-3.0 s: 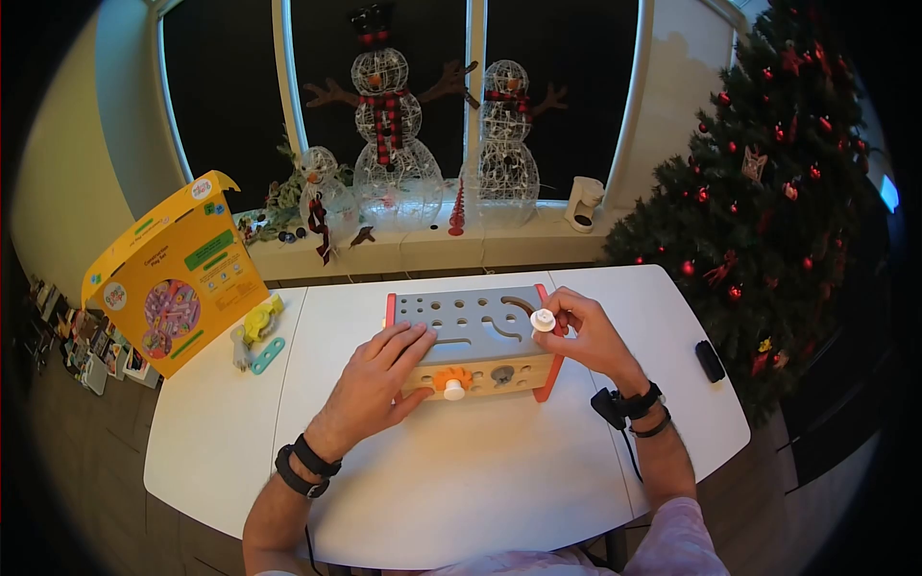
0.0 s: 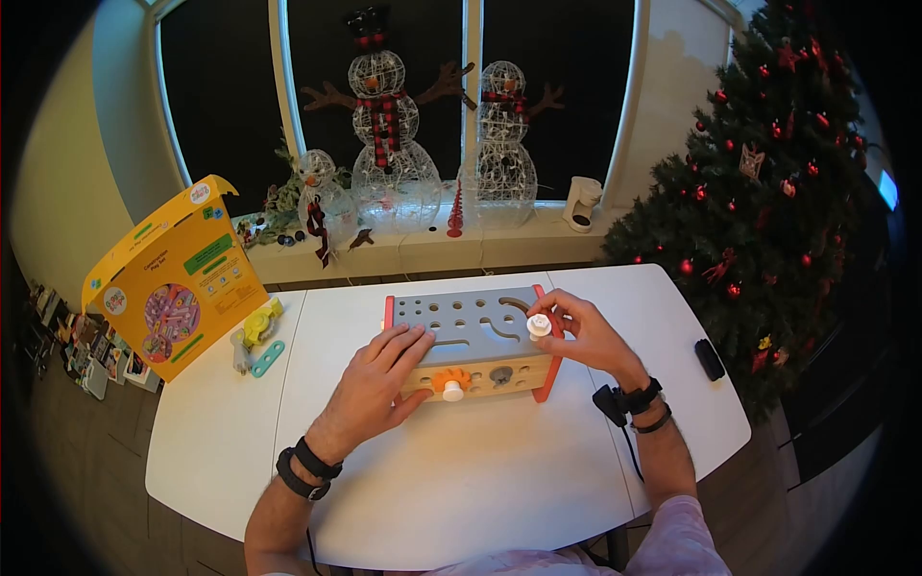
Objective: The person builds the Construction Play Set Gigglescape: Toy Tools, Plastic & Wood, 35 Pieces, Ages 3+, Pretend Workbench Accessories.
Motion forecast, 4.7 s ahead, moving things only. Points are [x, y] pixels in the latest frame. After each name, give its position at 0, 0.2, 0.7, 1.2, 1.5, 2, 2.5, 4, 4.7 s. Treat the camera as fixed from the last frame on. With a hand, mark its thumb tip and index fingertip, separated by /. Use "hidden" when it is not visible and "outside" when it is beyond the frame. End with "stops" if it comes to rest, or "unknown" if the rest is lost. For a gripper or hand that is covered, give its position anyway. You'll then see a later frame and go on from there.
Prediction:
white plastic toy bolt: [539, 325] [539, 327] [540, 326] [539, 326] [539, 326] [516, 275] stops
yellow and grey toy circular saw: [258, 327] [258, 327] [258, 327] [258, 327] [258, 327] [258, 327] [258, 324] [399, 289] [401, 291]
right hand: [538, 339]/[531, 313] [540, 339]/[528, 315] [531, 337]/[542, 322] [526, 338]/[549, 325] [525, 340]/[549, 326] [535, 361]/[542, 306] [600, 367]/[602, 328] [551, 375]/[548, 305] [549, 339]/[541, 291]

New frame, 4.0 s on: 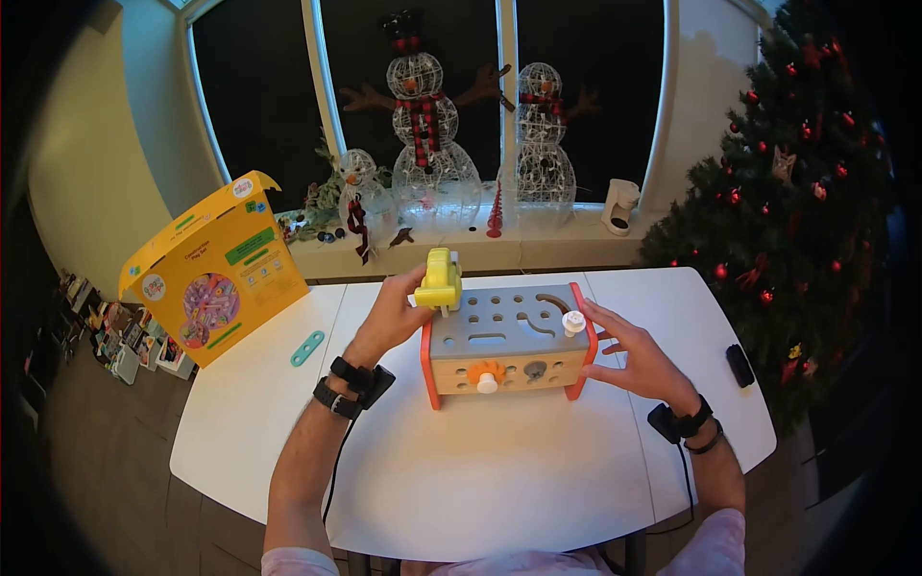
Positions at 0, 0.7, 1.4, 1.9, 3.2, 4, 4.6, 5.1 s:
yellow and grey toy circular saw: [439, 282] [441, 284] [466, 292] stops
teal three-hole strip: [307, 348] [307, 348] [307, 348] [307, 348] [475, 348] stops
left hand: [439, 301]/[447, 271] [439, 308]/[444, 287] [451, 310]/[440, 299] [307, 361]/[287, 333] [454, 366]/[456, 334] [452, 363]/[456, 333] [411, 363]/[406, 337] [411, 364]/[402, 340]
right hand: [584, 372]/[583, 303] [583, 336]/[577, 289] [571, 296]/[556, 257] [620, 343]/[613, 314] [592, 390]/[582, 371] [602, 378]/[594, 362] [665, 357]/[662, 354] [670, 387]/[674, 376]

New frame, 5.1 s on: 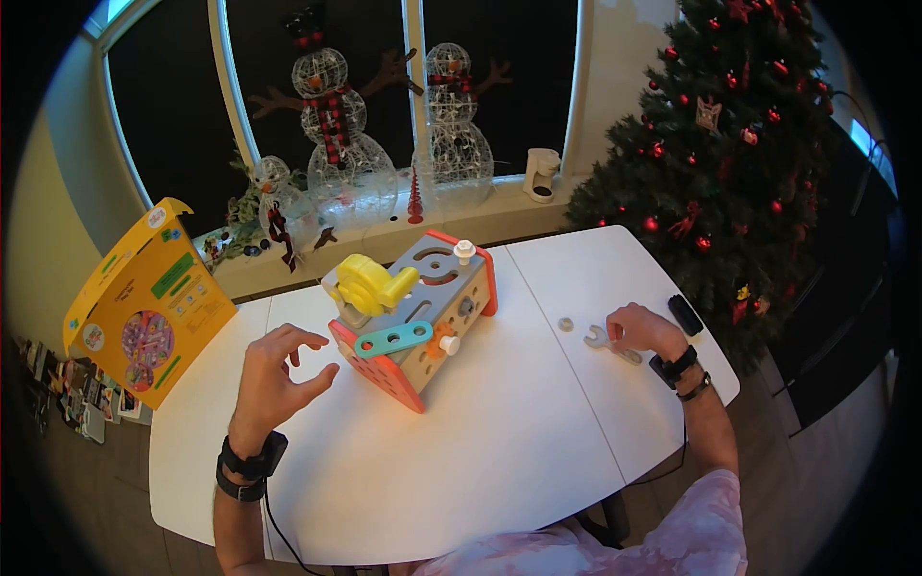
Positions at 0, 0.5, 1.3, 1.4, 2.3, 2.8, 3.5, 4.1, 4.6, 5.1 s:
grey toy wrench: [612, 346] [612, 346] [612, 346] [612, 346] [564, 363] [504, 363] [472, 345] stops
small grey toy nut: [566, 324] [566, 324] [566, 324] [566, 324] [566, 324] [566, 324] [566, 324] [541, 346] [516, 367] [447, 382]
right hand: [614, 346]/[616, 335] [587, 332]/[574, 321] [612, 307]/[600, 299] [618, 307]/[607, 299] [571, 360]/[562, 353] [510, 398]/[517, 390] [492, 354]/[476, 344] [531, 331]/[523, 322] [525, 360]/[523, 365] [467, 386]/[452, 382]

